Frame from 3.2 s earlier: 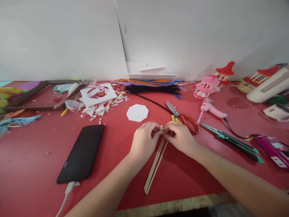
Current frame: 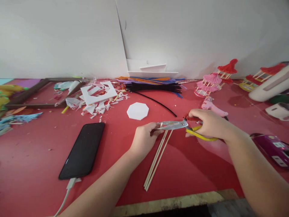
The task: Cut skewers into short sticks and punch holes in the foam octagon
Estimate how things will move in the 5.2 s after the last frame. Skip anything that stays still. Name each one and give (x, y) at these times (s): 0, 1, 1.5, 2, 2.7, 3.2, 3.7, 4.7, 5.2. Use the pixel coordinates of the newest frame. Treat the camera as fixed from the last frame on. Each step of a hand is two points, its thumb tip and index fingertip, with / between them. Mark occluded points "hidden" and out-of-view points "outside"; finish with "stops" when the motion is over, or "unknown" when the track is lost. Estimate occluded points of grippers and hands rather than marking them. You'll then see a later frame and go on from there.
red and yellow handled scissors: hidden (186, 125) (186, 125) (186, 125) (191, 110) (184, 115) (177, 123) (173, 130) (173, 128)
short wooden stick: (161, 125) (162, 125) (162, 125) (161, 124) (166, 99) (159, 107) (153, 116) (159, 121) (160, 121)
left hand: (159, 131)/(161, 130) (160, 131)/(160, 127) (160, 131)/(160, 126) (159, 131)/(159, 125) (150, 121)/(152, 118) (148, 115)/(150, 111) (155, 120)/(151, 121) (155, 127)/(156, 128) (155, 126)/(157, 128)

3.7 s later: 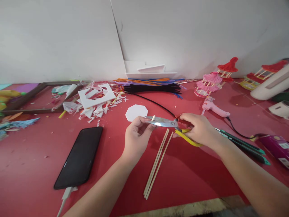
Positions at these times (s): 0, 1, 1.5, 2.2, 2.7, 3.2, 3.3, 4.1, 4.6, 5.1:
red and yellow handled scissors: (177, 125) (174, 133) (173, 131) (175, 132) stops
short wooden stick: (153, 119) (159, 125) (159, 124) (161, 126) (162, 128) (160, 128) stops
left hand: (154, 124)/(150, 124) (154, 130)/(155, 131) (154, 129)/(157, 132) (153, 131)/(157, 132) (152, 134)/(157, 134) (154, 132)/(157, 133) (153, 132)/(157, 133) (151, 133)/(157, 134) (152, 132)/(157, 135) (152, 134)/(158, 139)
right hand: (175, 132)/(184, 127) (175, 139)/(179, 138) (174, 136)/(178, 133) (176, 136)/(180, 132) (177, 136)/(181, 133) (177, 138)/(181, 136) (176, 137)/(181, 135) (177, 135)/(181, 132) (177, 136)/(181, 132) (177, 136)/(183, 134)

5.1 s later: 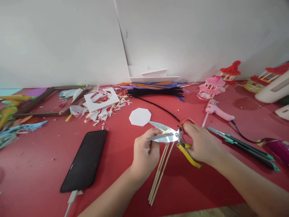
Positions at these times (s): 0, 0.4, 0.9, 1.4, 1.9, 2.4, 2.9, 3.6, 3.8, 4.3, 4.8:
red and yellow handled scissors: (179, 137) (178, 135) (178, 135) (180, 136) (176, 136) (178, 135) (177, 136) (181, 128) (182, 119) (181, 123) (183, 123)
short wooden stick: (164, 133) (164, 127) (164, 131) (164, 131) (162, 127) (164, 128) (162, 128) (134, 114) (141, 116) (168, 133) (169, 136)
left hand: (156, 138)/(163, 143) (160, 132)/(163, 137) (159, 134)/(162, 144) (161, 135)/(162, 145) (156, 135)/(160, 139) (159, 134)/(161, 142) (159, 133)/(161, 142) (140, 118)/(144, 126) (141, 119)/(146, 125) (164, 136)/(163, 142) (160, 144)/(165, 144)
right hand: (181, 140)/(187, 138) (180, 139)/(184, 137) (180, 140)/(185, 137) (182, 140)/(187, 138) (176, 142)/(181, 139) (180, 140)/(184, 138) (178, 141)/(183, 139) (180, 134)/(187, 133) (181, 127)/(188, 128) (182, 128)/(188, 127) (177, 139)/(170, 139)

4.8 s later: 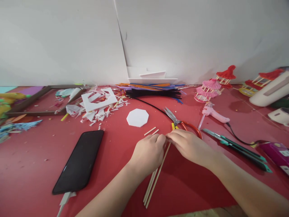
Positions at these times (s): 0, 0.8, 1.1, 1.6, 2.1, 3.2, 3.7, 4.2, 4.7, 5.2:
short wooden stick: (166, 137) (165, 137) (165, 137) (164, 137) (166, 140) (166, 138) (167, 138) (170, 140) (158, 131) (156, 131)
left hand: (157, 146)/(162, 145) (155, 149)/(159, 148) (157, 149)/(160, 149) (154, 147)/(159, 146) (153, 150)/(158, 152) (157, 148)/(162, 149) (155, 145)/(162, 147) (162, 148)/(166, 150) (157, 136)/(160, 135) (162, 137)/(166, 136)
right hand: (174, 140)/(166, 141) (176, 142)/(166, 141) (176, 143)/(166, 142) (174, 140)/(164, 140) (173, 142)/(165, 145) (174, 138)/(167, 139) (174, 138)/(168, 141) (174, 137)/(168, 140) (174, 133)/(168, 129) (171, 138)/(166, 139)

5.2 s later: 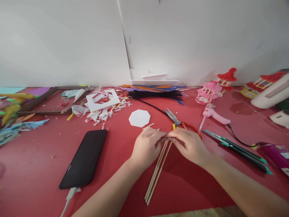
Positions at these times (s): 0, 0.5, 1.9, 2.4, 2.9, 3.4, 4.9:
short wooden stick: (157, 131) (155, 131) (157, 127) (155, 128) (158, 130) (166, 135) (163, 136)
long wooden skewer: (161, 171) (161, 171) (161, 177) (171, 132) (177, 119) (180, 117) (173, 119)
left hand: (163, 137)/(167, 136) (116, 99)/(114, 101) (158, 132)/(159, 129) (157, 128)/(155, 124) (160, 130)/(158, 127) (163, 139)/(165, 132) (159, 138)/(164, 133)
right hand: (172, 138)/(167, 139) (169, 145)/(163, 143) (172, 150)/(166, 156) (172, 140)/(170, 142) (174, 128)/(173, 127) (170, 134)/(169, 132) (170, 134)/(168, 130)

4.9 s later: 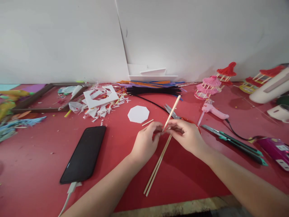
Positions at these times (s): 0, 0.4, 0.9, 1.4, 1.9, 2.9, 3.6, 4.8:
red and yellow handled scissors: (179, 120) (179, 120) (179, 120) (179, 120) (179, 120) (179, 119) (189, 113) (187, 129)
long wooden skewer: (172, 113) (175, 115) (166, 118) (165, 119) (167, 119) (168, 116) (167, 114) (167, 114)
left hand: (157, 134)/(162, 129) (158, 136)/(162, 124) (154, 137)/(159, 125) (156, 137)/(160, 125) (160, 135)/(163, 130) (162, 135)/(163, 135) (162, 135)/(163, 135) (160, 136)/(160, 126)
right hand: (169, 130)/(166, 125) (167, 131)/(166, 130) (163, 133)/(160, 133) (162, 133)/(160, 133) (168, 132)/(165, 128) (186, 128)/(187, 122) (196, 120)/(195, 118) (186, 133)/(189, 124)

